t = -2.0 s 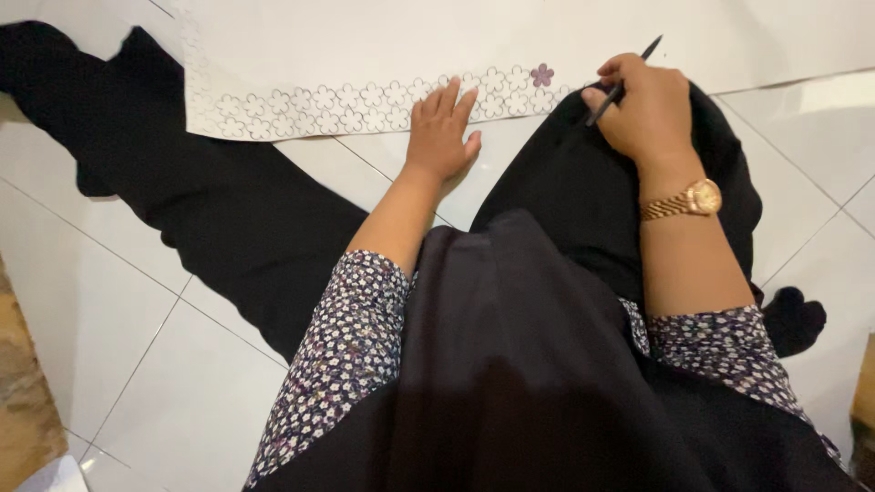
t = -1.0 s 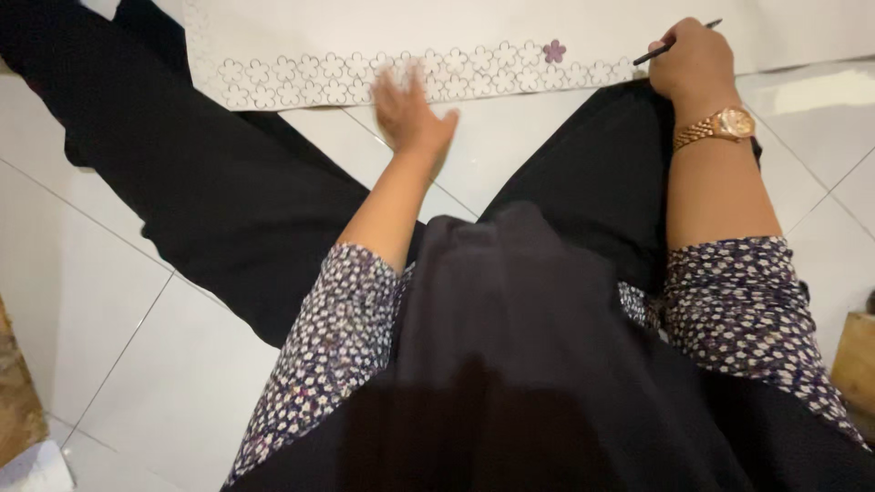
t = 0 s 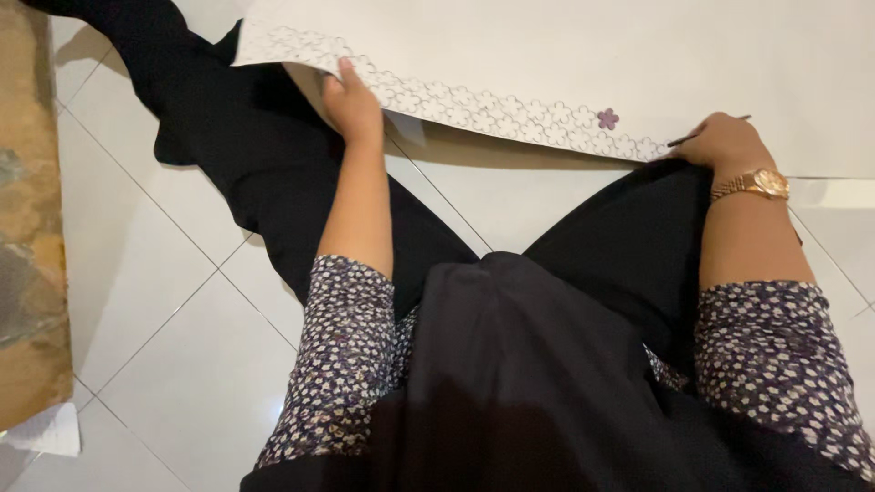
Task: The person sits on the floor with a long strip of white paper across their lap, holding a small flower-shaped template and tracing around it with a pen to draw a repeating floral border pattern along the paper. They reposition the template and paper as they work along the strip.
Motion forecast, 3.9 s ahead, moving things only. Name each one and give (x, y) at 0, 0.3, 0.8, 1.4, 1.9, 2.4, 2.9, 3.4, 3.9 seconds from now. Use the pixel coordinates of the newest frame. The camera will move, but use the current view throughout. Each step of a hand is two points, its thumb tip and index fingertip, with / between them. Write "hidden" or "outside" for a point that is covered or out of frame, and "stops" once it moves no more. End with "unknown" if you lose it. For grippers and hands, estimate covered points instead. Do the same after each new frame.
large white paper with floral border: (567, 68) (566, 90) (574, 112) stops
black pen: (708, 131) (697, 149) (704, 163) (628, 137) (622, 134) (618, 147) (619, 150) (622, 149) (631, 156)
small purple flower template: (607, 119) (607, 119) (607, 119) (607, 119) (611, 139) (604, 154) (601, 155) (599, 157) (609, 156)
left hand: (338, 46)/(350, 61) (322, 69)/(332, 87) (320, 91)/(246, 80) (568, 157)/(568, 133) (579, 163)/(586, 137) (578, 173)/(581, 150) (576, 179)/(587, 159) (575, 182)/(585, 154) (579, 184)/(586, 144)
right hand: (666, 158)/(694, 141) (669, 164)/(688, 161) (687, 181)/(697, 170) (604, 141)/(615, 134) (601, 146)/(612, 136) (598, 157)/(608, 150) (600, 156)/(608, 148) (598, 158)/(612, 148) (609, 164)/(619, 154)

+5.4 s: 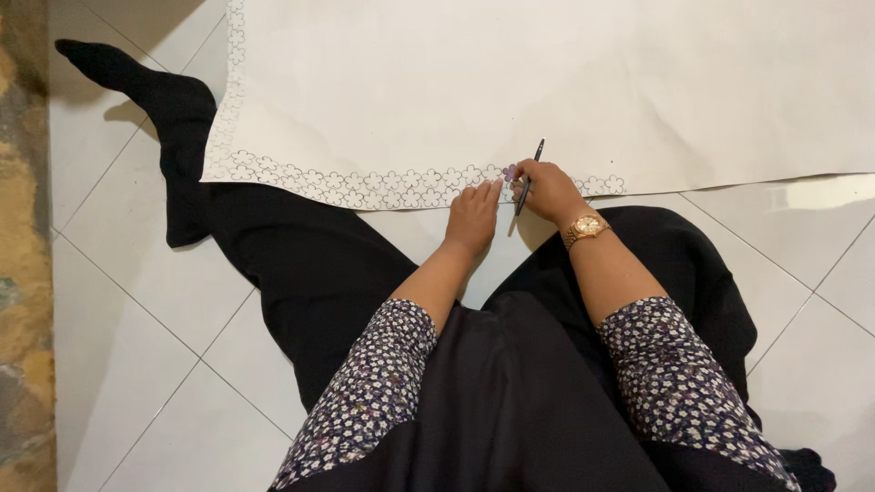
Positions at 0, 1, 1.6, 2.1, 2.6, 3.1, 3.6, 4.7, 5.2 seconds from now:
black pen: (529, 178) (551, 172) (547, 180) (526, 185) (523, 186) (520, 191) (522, 188) (522, 187) (570, 166)
small purple flower template: (510, 174) (531, 167) (509, 184) stops
left hand: (494, 206)/(500, 179) (514, 201)/(519, 174) (498, 219)/(500, 197) (487, 221)/(489, 200) (491, 225)/(498, 195) (492, 225)/(501, 196) (493, 220)/(500, 190) (496, 219)/(503, 185) (497, 210)/(506, 182)
right hand: (517, 187)/(518, 177) (536, 181)/(539, 170) (542, 187)/(546, 181) (515, 183)/(522, 182) (509, 188)/(517, 183) (510, 187)/(517, 185) (513, 183)/(518, 181) (516, 180)/(520, 178) (543, 152)/(534, 161)

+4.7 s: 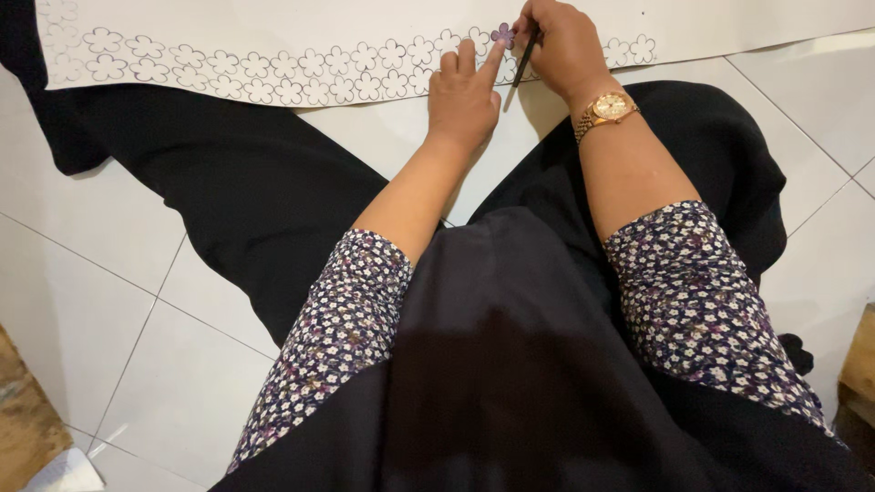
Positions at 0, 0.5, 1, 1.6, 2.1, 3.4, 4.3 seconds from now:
black pen: (529, 41) outside (535, 11) (531, 4) (531, 3) outside outside
left hand: (491, 95)/(500, 40) (491, 80)/(504, 34) (496, 85)/(508, 37) (495, 88)/(501, 42) (495, 87)/(501, 47) (495, 79)/(504, 31) (490, 76)/(504, 28)
right hand: (521, 30)/(526, 26) outside (522, 15)/(519, 10) (516, 17)/(518, 9) (515, 17)/(513, 7) (514, 5)/outside (518, 1)/outside

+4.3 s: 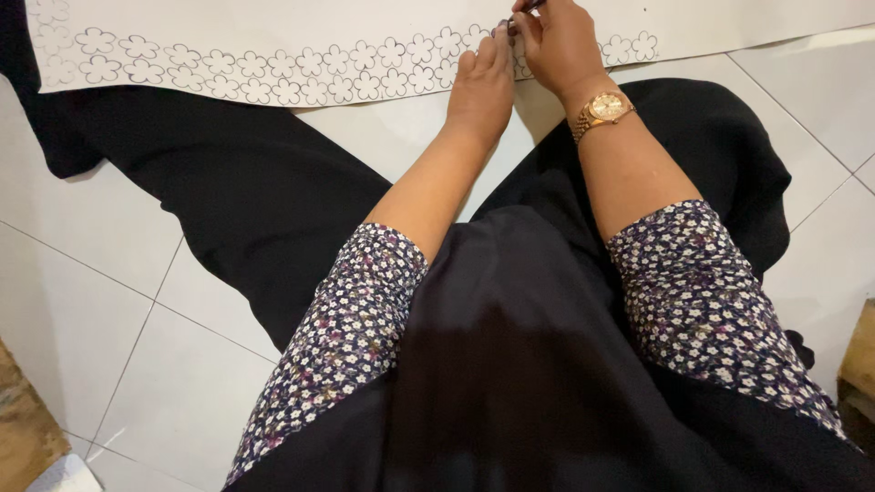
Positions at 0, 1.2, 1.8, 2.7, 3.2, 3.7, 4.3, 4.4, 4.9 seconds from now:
black pen: (529, 7) (536, 7) (536, 9) (530, 17) (534, 7) (529, 2) outside outside outside
left hand: (491, 85)/(504, 38) (489, 76)/(501, 30) (485, 76)/(497, 37) (488, 69)/(500, 40) (495, 35)/(495, 38) (501, 30)/(502, 32) (496, 30)/(501, 32) stops

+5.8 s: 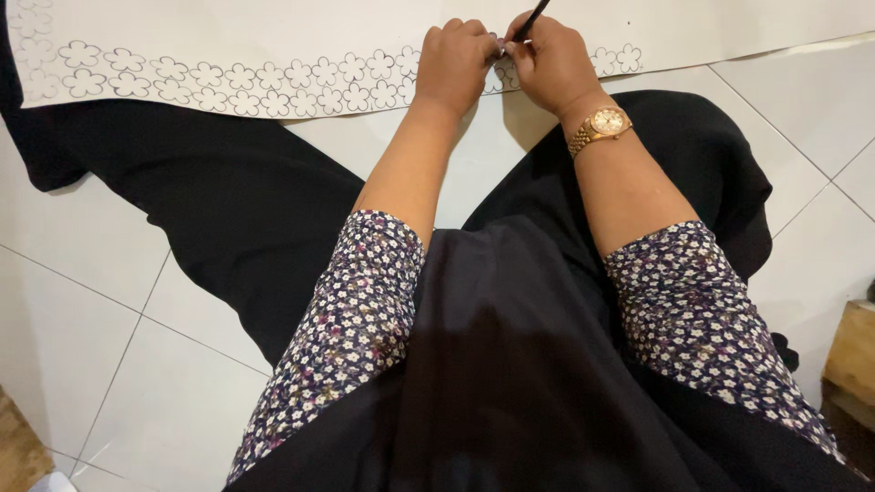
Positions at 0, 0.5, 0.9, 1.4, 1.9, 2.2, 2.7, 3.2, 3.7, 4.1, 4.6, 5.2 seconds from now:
left hand: (490, 52)/(496, 54) (487, 45)/(488, 42) (490, 45)/(487, 41) (488, 43)/(489, 42) (490, 50)/(489, 44) (489, 55)/(495, 55) (490, 61)/(495, 57) (487, 56)/(493, 54) (490, 54)/(489, 34) stops

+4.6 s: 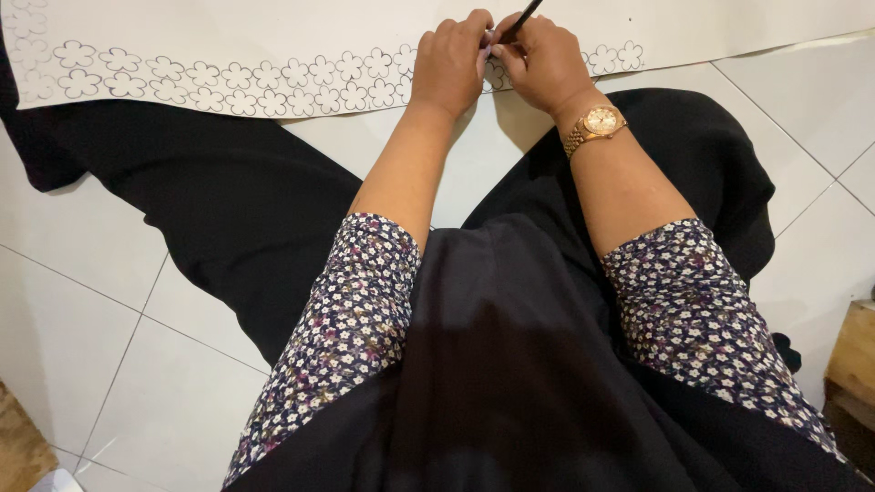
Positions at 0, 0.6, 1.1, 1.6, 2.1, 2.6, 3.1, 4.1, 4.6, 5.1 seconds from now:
left hand: (487, 46)/(486, 32) (484, 38)/(486, 34) (478, 42)/(483, 34) (484, 65)/(485, 33) (485, 57)/(484, 21) (486, 53)/(481, 18) (485, 56)/outside (484, 56)/outside stops
right hand: (500, 47)/(500, 36) (498, 49)/(499, 40) (498, 48)/(494, 40) (498, 49)/(497, 38) (500, 40)/(500, 28) (498, 39)/(501, 33) (493, 34)/(496, 27) (488, 39)/(489, 35) (494, 35)/(490, 30) (498, 26)/(500, 22)

